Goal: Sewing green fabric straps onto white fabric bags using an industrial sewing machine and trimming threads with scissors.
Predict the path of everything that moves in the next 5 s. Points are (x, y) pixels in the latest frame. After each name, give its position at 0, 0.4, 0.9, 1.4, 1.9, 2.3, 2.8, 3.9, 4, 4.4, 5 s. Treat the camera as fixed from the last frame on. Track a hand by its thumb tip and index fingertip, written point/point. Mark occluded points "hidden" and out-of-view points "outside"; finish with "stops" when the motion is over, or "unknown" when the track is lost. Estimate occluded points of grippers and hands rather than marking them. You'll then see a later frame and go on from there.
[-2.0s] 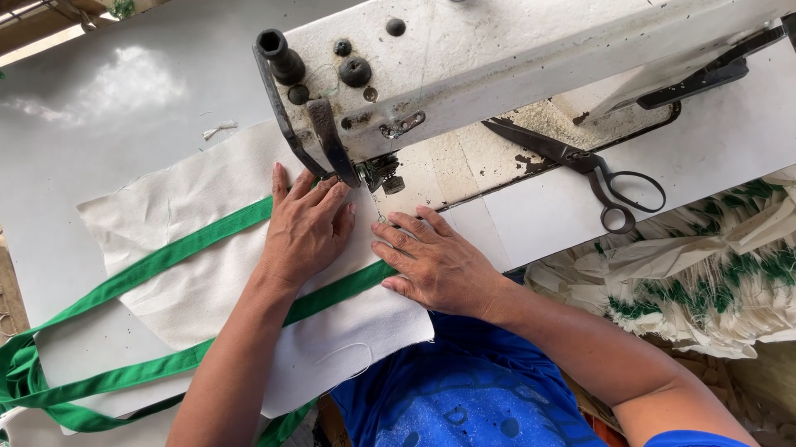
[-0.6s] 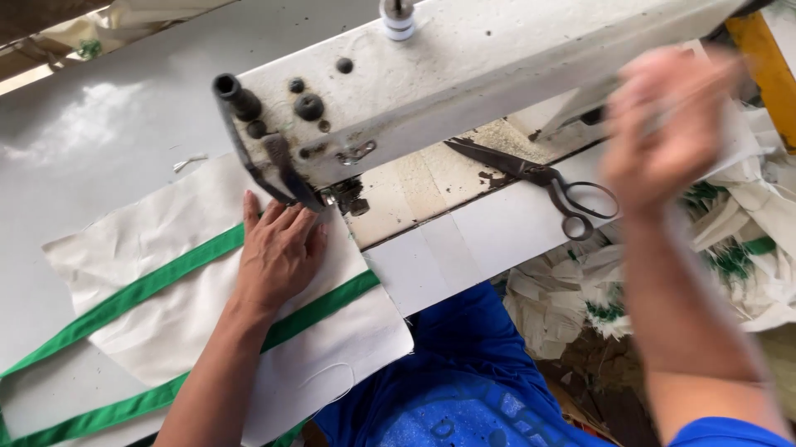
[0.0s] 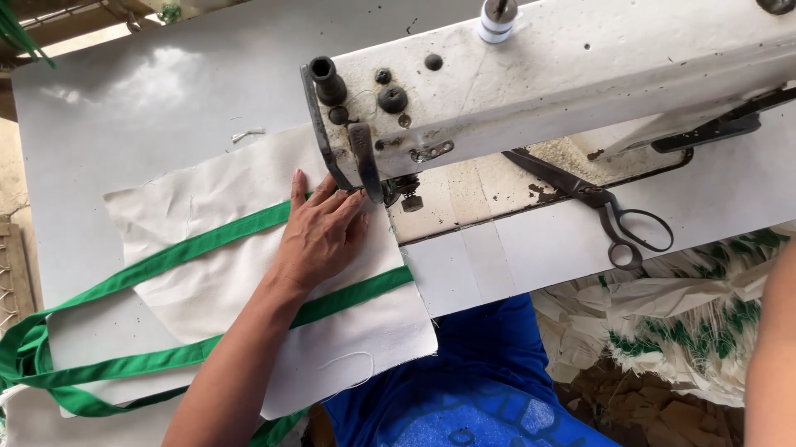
white fabric bag panel with green strap: (267, 273) (268, 255) (303, 246) (303, 256) (345, 284) (432, 268) (436, 259) (435, 256) (432, 250) (423, 229) (419, 207)
black metal scissors: (593, 196) (593, 196) (600, 187) (612, 181) stops
left hand: (364, 218)/(369, 197) (359, 212)/(364, 191) (356, 205)/(352, 183) (357, 209)/(349, 193) (377, 213)/(368, 184) (360, 231)/(337, 193) (389, 264)/(364, 217) (391, 258)/(376, 220) (392, 259)/(375, 219) (384, 235)/(366, 202) (376, 211)/(359, 185)

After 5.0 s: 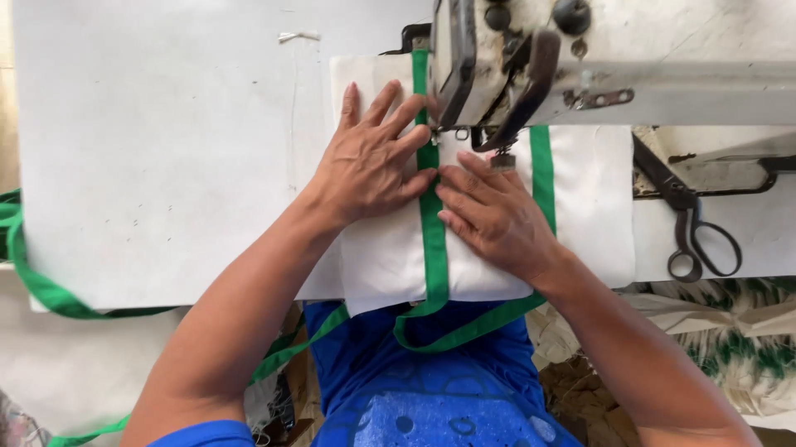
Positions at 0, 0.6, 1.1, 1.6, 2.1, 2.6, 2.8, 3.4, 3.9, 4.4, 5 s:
white fabric bag panel with green strap: (483, 180) (488, 180) (483, 158) (483, 166) (487, 169) (486, 170) (482, 158) (477, 156) stops
left hand: (435, 174)/(420, 140) (442, 260)/(436, 218) (445, 194)/(429, 154) (427, 266)/(419, 239) (425, 254)/(414, 250) (442, 239)/(430, 197) (442, 221)/(425, 180) (419, 194)/(407, 159) (411, 188)/(425, 169) (375, 119)/(381, 92) (413, 174)/(411, 168)
right hand: (440, 214)/(434, 189) (449, 288)/(442, 260) (450, 222)/(445, 203) (450, 293)/(434, 268) (452, 290)/(440, 266) (444, 305)/(435, 283) (442, 281)/(434, 264) (460, 238)/(441, 226) (448, 235)/(437, 226) (545, 234)/(544, 217) (456, 241)/(446, 227)

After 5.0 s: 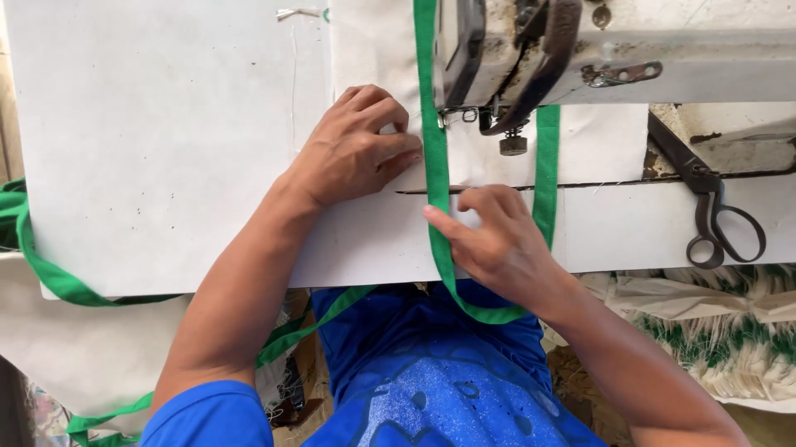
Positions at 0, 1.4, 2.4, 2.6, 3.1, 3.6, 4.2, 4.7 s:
white fabric bag panel with green strap: (479, 137) (478, 131) (479, 130) (475, 118) (364, 86) (343, 87) (349, 96) (338, 83)
left hand: (415, 152)/(413, 145) (432, 157)/(426, 128) (424, 149)/(431, 107) (417, 107)/(432, 61) (387, 131)/(348, 63) (345, 171)/(329, 95) (414, 182)/(429, 138) (423, 174)/(427, 125)
right hand: (460, 221)/(450, 206) (444, 220)/(430, 210) (502, 233)/(495, 213) (500, 271)/(507, 247) (597, 181)/(570, 169) (460, 190)/(467, 123) (444, 204)/(449, 139) (440, 203)/(450, 133)

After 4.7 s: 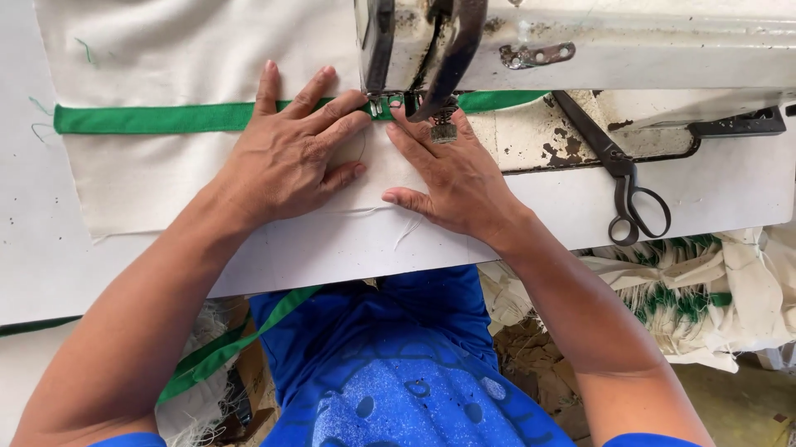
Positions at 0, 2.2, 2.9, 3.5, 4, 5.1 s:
white fabric bag panel with green strap: (261, 68) (306, 212) (310, 221) (311, 219) (305, 196) (313, 215)
black metal scissors: (617, 161) (617, 161) (577, 143) (584, 159) stops
left hand: (362, 167)/(364, 115) (353, 243)/(319, 237) (391, 189)/(364, 137) (381, 199)/(355, 144) (378, 180)/(354, 126) (386, 189)/(352, 130)
right hand: (383, 197)/(389, 124) outside (586, 149)/(593, 134) (672, 148)/(711, 125) (661, 151)/(710, 126) unknown

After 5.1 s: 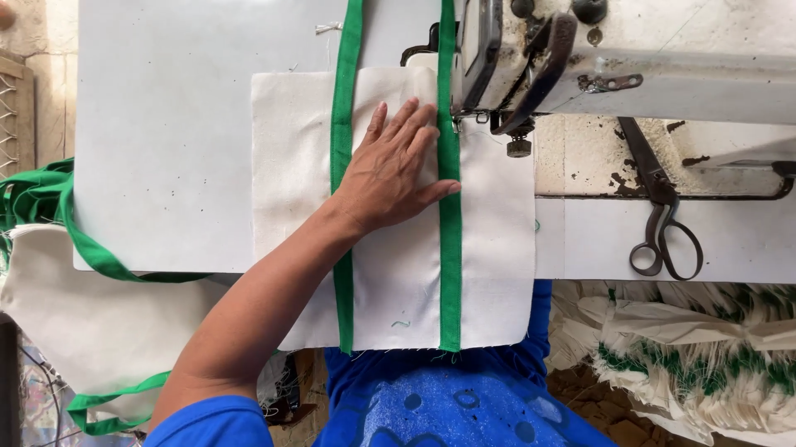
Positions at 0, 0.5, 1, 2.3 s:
white fabric bag panel with green strap: (394, 209) (381, 201) (242, 217) (195, 185)
left hand: (461, 192)/(437, 139) (451, 182)/(431, 101) (296, 120)/(260, 61) (89, 136)/(71, 146)

